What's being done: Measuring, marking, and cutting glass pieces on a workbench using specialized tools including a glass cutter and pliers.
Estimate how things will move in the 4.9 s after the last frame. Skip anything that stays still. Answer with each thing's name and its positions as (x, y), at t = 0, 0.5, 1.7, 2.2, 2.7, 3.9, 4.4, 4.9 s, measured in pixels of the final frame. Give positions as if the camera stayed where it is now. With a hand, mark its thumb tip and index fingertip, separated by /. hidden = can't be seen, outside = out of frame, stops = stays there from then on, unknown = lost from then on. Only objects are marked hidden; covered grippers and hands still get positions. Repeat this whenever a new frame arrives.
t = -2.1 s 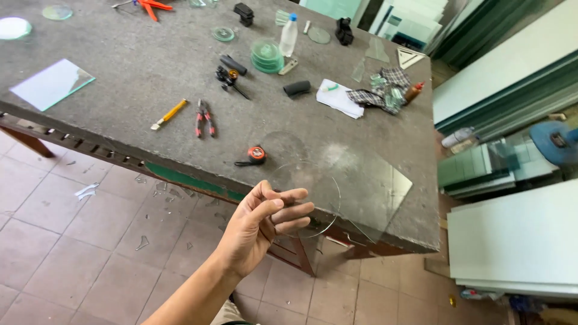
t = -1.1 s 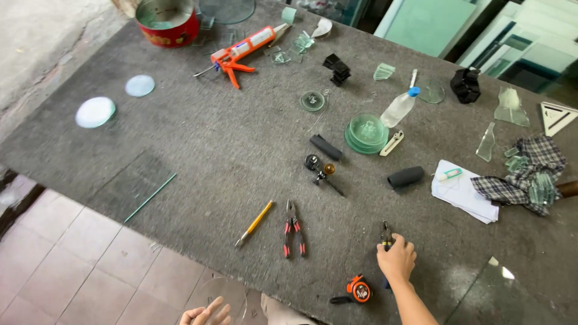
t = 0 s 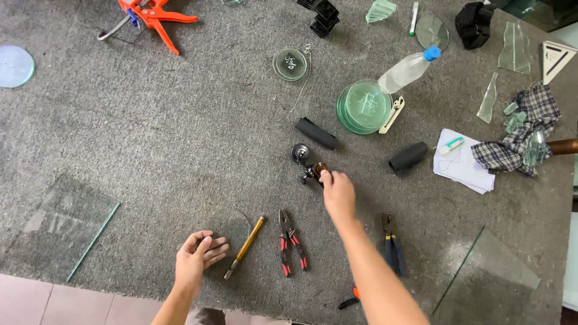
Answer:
clear round glass disc: (226, 233) (225, 230) (201, 204) (197, 205) (202, 202) (206, 208) stops
black circle glass cutter with amber knob: (312, 169) (292, 169) (301, 163) (301, 163) (301, 163) (301, 163) (301, 163) (294, 175)
orange tape measure: (357, 293) (357, 293) (357, 293) (357, 293) (357, 293) (323, 306) (327, 317) (337, 324)
left hand: (209, 238)/(212, 234) (204, 237)/(207, 234) (185, 211)/(186, 199) (182, 220)/(176, 211) (182, 204)/(189, 207) (213, 238)/(209, 239) (254, 200)/(238, 171) (275, 176)/(280, 160)
right hand: (321, 174)/(324, 177) (280, 191)/(297, 186) unknown

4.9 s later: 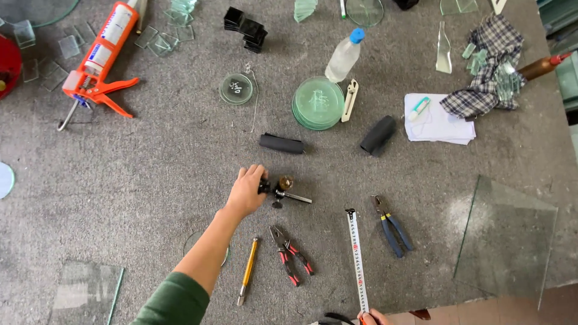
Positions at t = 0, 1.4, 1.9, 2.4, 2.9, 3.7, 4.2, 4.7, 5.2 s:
clear round glass disc: (206, 249) (206, 249) (214, 249) (214, 261) (196, 281) (183, 272) (202, 263) (207, 260) (200, 260)
orange tape measure: (368, 320) (362, 313) (326, 297) (318, 283) (318, 282) (324, 277) (360, 265) (357, 265) (354, 264)
left hand: (264, 196)/(263, 179) (266, 215)/(255, 208) (219, 258)/(198, 242) (201, 272)/(200, 260) (188, 281)/(192, 274) (187, 281)/(190, 268) (191, 271)/(190, 266) (196, 246)/(197, 243) (169, 313)/(164, 307)
right hand: (362, 310)/(356, 318) (353, 304)/(349, 312) (321, 291)/(323, 302) (310, 278)/(311, 272) (310, 275)/(310, 267) (312, 269)/(310, 267) (351, 255)/(358, 256) (346, 249)/(351, 238) (414, 111)/(433, 111)

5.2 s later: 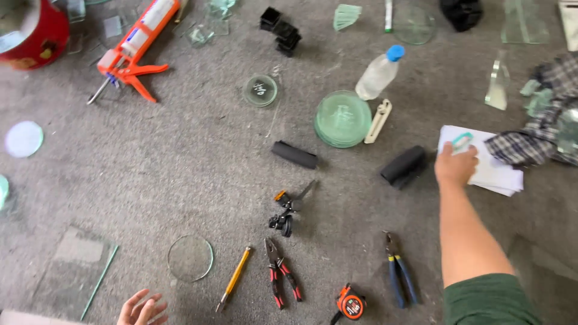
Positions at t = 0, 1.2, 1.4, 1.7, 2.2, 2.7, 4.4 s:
teal and white marker pen: (461, 141) (194, 253) (170, 262) (175, 260) (205, 245) (166, 289) hidden
left hand: (150, 300)/(148, 292) outside outside outside outside outside unknown
right hand: (450, 143)/(472, 147) (193, 255)/(208, 255) (170, 259)/(183, 259) (180, 257)/(188, 259) (206, 241)/(216, 244) (170, 285)/(176, 288) unknown

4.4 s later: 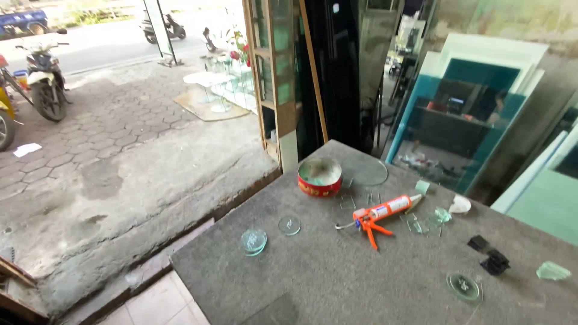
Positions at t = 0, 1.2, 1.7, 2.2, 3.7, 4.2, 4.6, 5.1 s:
clear round glass disc: hidden outside (257, 233) (264, 239) stops

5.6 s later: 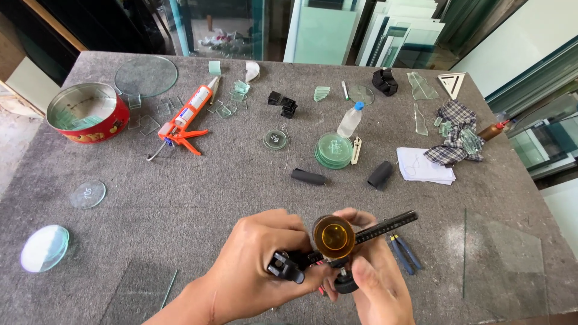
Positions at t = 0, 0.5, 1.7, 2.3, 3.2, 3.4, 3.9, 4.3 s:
black circle glass cutter with amber knob: (331, 246) (355, 250) (355, 245) (354, 245) (355, 245) (343, 236) (332, 233) (334, 234)
left hand: (330, 266)/(306, 267) (335, 273)/(303, 270) (325, 263)/(295, 262) (325, 259)/(287, 259) (325, 259)/(290, 258) (320, 254)/(289, 257) (312, 247)/(276, 255) (314, 249)/(273, 256)
right hand: (358, 263)/(337, 223) (354, 263)/(342, 221) (348, 259)/(341, 216) (346, 261)/(340, 217) (344, 261)/(337, 215) (351, 266)/(329, 211) (346, 276)/(313, 235) (354, 267)/(316, 261)

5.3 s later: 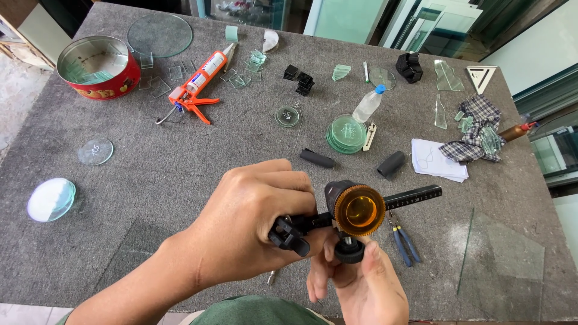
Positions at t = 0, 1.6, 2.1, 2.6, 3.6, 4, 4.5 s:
black circle glass cutter with amber knob: (352, 215) (307, 266) (326, 264) (319, 268) (304, 279) (243, 288) (227, 267)
small rectangular glass sheet: (134, 250) (134, 250) (134, 250) (144, 258) (217, 264) stops
left hand: (330, 228)/(288, 231) (250, 288)/(250, 246) (259, 262)/(260, 226) (168, 265)/(124, 238) (260, 310)/(255, 248) (230, 300)/(235, 282) (206, 281)/(214, 267)
right hand: (372, 245)/(330, 261) (296, 281)/(315, 294) (317, 272)/(333, 289) unknown

